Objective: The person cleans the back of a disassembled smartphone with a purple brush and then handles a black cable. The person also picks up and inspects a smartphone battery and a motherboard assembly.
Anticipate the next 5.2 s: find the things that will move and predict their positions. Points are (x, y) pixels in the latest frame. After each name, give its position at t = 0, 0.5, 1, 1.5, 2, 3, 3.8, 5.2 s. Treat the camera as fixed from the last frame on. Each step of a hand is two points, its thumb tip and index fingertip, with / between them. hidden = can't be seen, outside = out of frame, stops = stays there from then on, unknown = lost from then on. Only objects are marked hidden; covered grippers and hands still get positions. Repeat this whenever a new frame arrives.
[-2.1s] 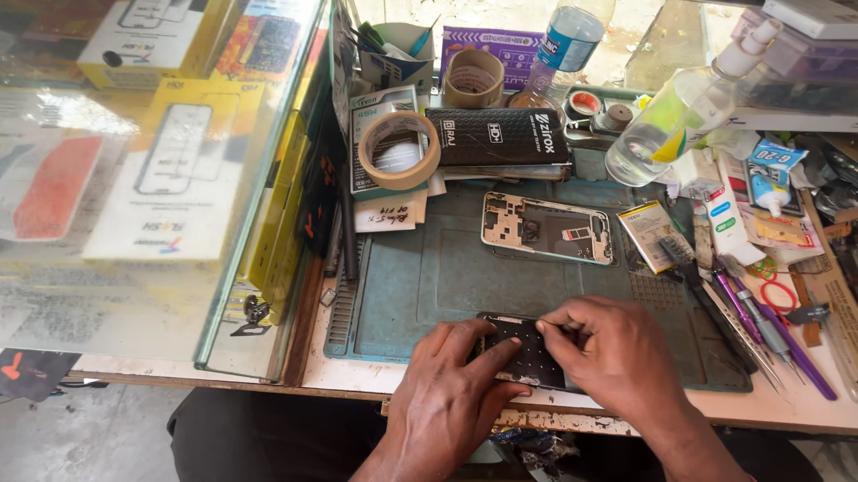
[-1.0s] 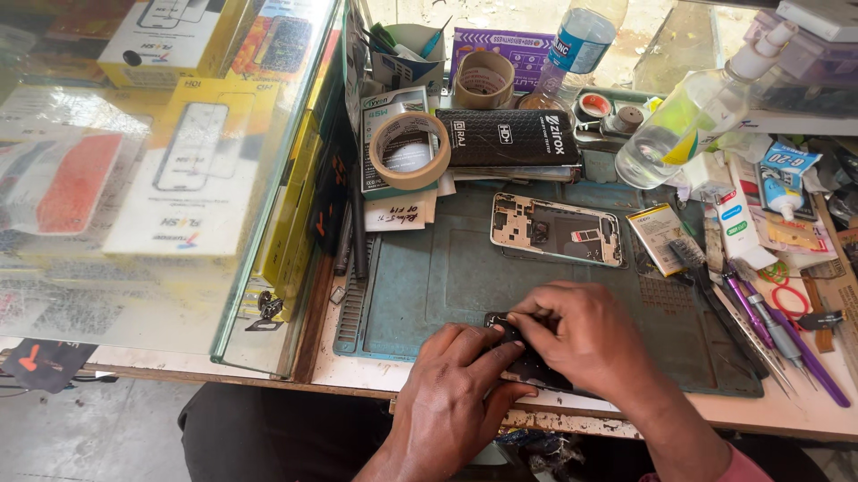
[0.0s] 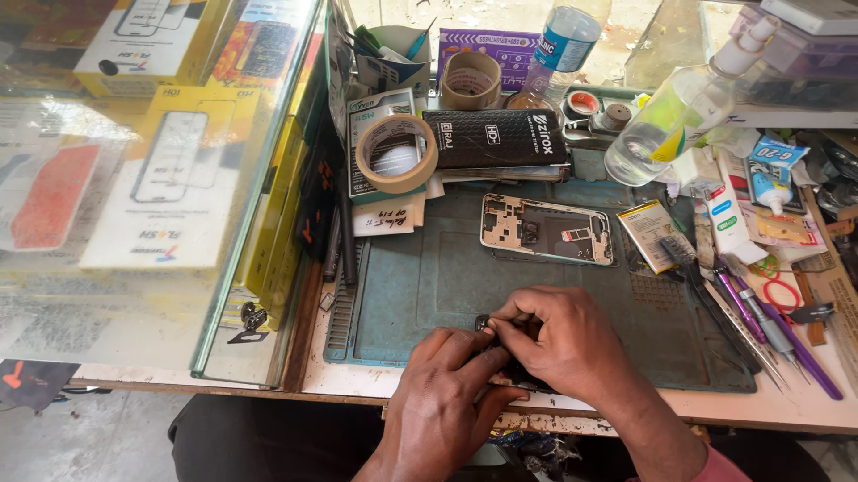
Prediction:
black and silver phone display frame: (523, 364) (557, 359) (585, 373) (648, 457) (588, 440) (577, 389) (580, 366) (553, 342)
purple brush: (799, 348) (799, 348) (799, 348) (799, 348) (799, 348) (799, 348) (799, 348) (780, 319)
left hand: (517, 399)/(505, 354) (521, 395)/(501, 349) (541, 415)/(524, 373) (591, 464)/(624, 414) (508, 403)/(547, 394) (502, 360)/(518, 329) (508, 373)/(505, 330) (509, 347)/(514, 312)
right hand: (496, 325)/(500, 321) (643, 316)/(629, 294) (602, 433)/(605, 328) (722, 481)/(687, 433) (675, 444)/(700, 421) (664, 408)/(657, 348) (663, 392)/(660, 338) (779, 326)/(785, 315)

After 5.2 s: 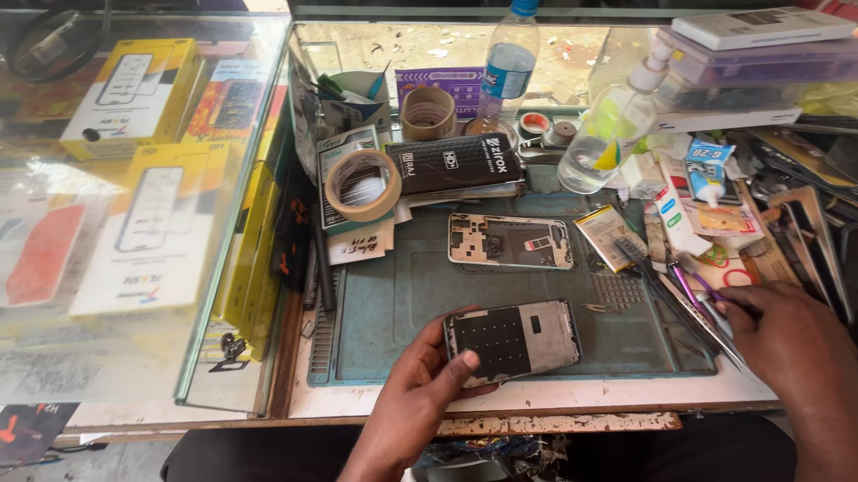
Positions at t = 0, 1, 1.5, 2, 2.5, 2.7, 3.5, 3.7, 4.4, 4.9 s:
black and silver phone display frame: (512, 341) (507, 336) (502, 335) (501, 334) (501, 337) (502, 338) (493, 339) (492, 349) (503, 346) (512, 342)
purple brush: (731, 301) (488, 408) (487, 386) (512, 408) (493, 443) (483, 446) (497, 399) (544, 348) (599, 323) (679, 317)
small white scrap: hidden hidden hidden hidden hidden hidden (469, 369) (498, 361) (548, 348) (618, 330)
left hand: (470, 350)/(476, 318) (445, 348)/(467, 310) (446, 347)/(467, 312) (446, 346)/(465, 312) (448, 345)/(467, 312) (449, 347)/(467, 313) (446, 347)/(468, 318) (447, 346)/(468, 319) (445, 344)/(464, 311) (442, 341)/(459, 309)
right hand: (729, 307)/(734, 297) (475, 404)/(461, 375) (469, 395)/(468, 374) (489, 385)/(476, 358) (482, 404)/(474, 381) (482, 413)/(470, 381) (477, 396)/(492, 369) (506, 362)/(510, 362) (561, 345)/(556, 349) (635, 327)/(627, 329)

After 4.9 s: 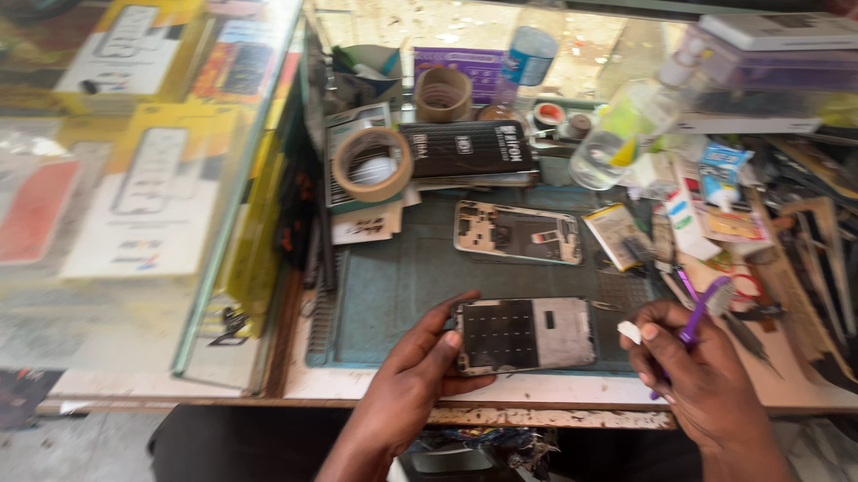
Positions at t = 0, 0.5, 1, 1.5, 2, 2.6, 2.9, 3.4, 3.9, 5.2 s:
purple brush: (694, 321) (713, 379) (655, 430) (629, 375) (499, 375) (511, 375) (559, 367) (566, 368) (627, 344) (611, 316)
right hand: (647, 328)/(638, 330) (674, 386)/(696, 366) (641, 420)/(643, 393) (645, 396)/(632, 352) (528, 389)/(526, 373) (536, 387)/(539, 373) (591, 381)/(588, 367) (602, 385)/(601, 374) (642, 354)/(652, 347) (608, 322)/(622, 314)

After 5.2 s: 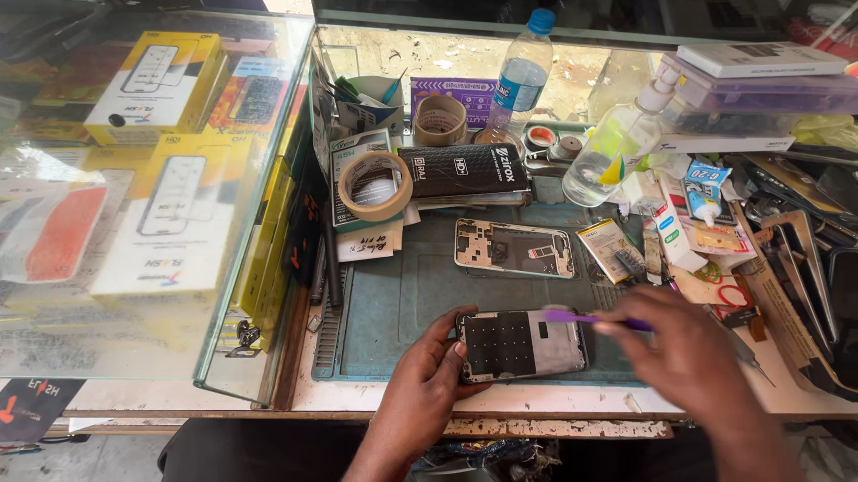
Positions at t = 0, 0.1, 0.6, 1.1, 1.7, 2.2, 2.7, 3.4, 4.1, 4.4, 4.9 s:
black and silver phone display frame: (521, 344) (520, 346) (521, 345) (517, 327) (519, 329) (522, 335) (516, 335) (522, 342) (514, 340) (523, 343) (527, 335)
purple brush: (597, 320) (626, 325) (561, 327) (509, 360) (506, 357) (596, 315) (704, 297) (720, 351) stops
left hand: (461, 344)/(471, 309) (462, 344)/(473, 305) (462, 343)/(475, 308) (460, 358)/(467, 303) (470, 358)/(469, 300) (462, 357)/(461, 297) (471, 348)/(461, 295) (459, 349)/(460, 296) (474, 355)/(452, 293) (495, 378)/(458, 288) (489, 374)/(469, 293)
right hand: (596, 327)/(609, 319) (622, 332)/(634, 324) (561, 334)/(574, 326) (517, 366)/(533, 359) (520, 358)/(525, 348) (609, 331)/(607, 314) (700, 339)/(705, 323) (599, 318)/(603, 312) (612, 331)/(605, 309) (612, 334)/(603, 320) (613, 329)/(613, 295)

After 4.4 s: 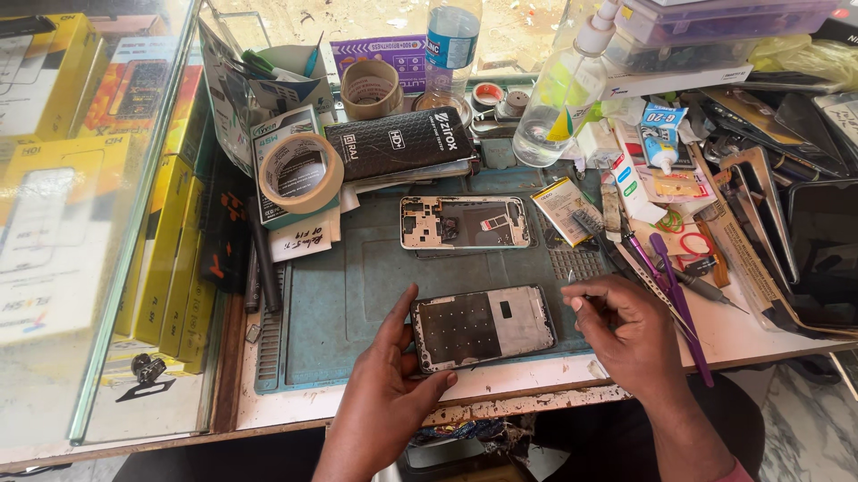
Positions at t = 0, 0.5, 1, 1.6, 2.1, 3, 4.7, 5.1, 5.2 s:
left hand: (452, 372)/(407, 277) (447, 367)/(420, 281) (191, 276)/(95, 148) outside outside/(53, 86) outside unknown
right hand: (577, 305)/(567, 291) (576, 301)/(574, 265) (575, 303)/(580, 276) (573, 306)/(580, 282) (570, 310)/(578, 286) (566, 314)/(574, 289) unknown

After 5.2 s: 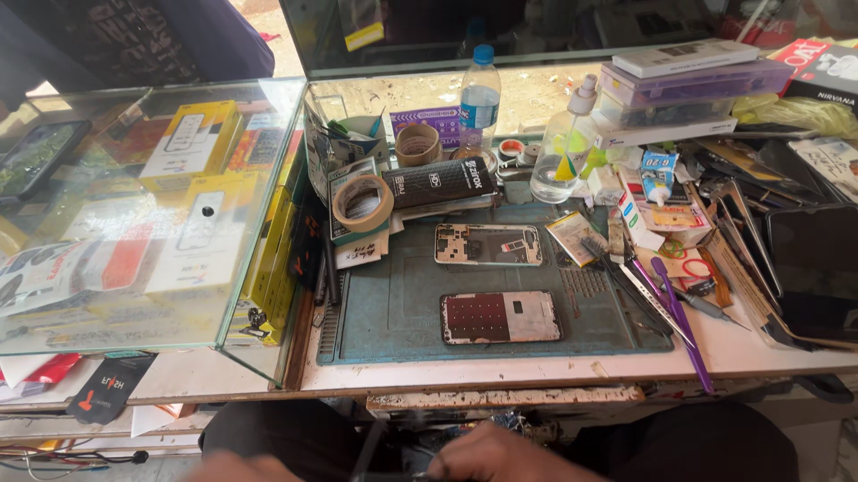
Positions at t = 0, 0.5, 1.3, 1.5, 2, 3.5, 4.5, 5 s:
black neckband earphone cable: (369, 449) (589, 126) (513, 360) (510, 264) (504, 267) (496, 270) (499, 270) (471, 276)
left hand: (96, 256)/(181, 275) (49, 169)/(219, 202) (407, 272)/(466, 286) (405, 270)/(485, 273) (397, 286)/(489, 264) (509, 326)/(519, 314) (515, 328)/(518, 321) (487, 319)/(493, 314)
right hand: outside (614, 248)/(515, 287) (528, 363)/(526, 341) (534, 348)/(527, 320) (489, 347)/(486, 324) (540, 328)/(538, 314) (547, 324)/(542, 324) (457, 271)/(479, 286)

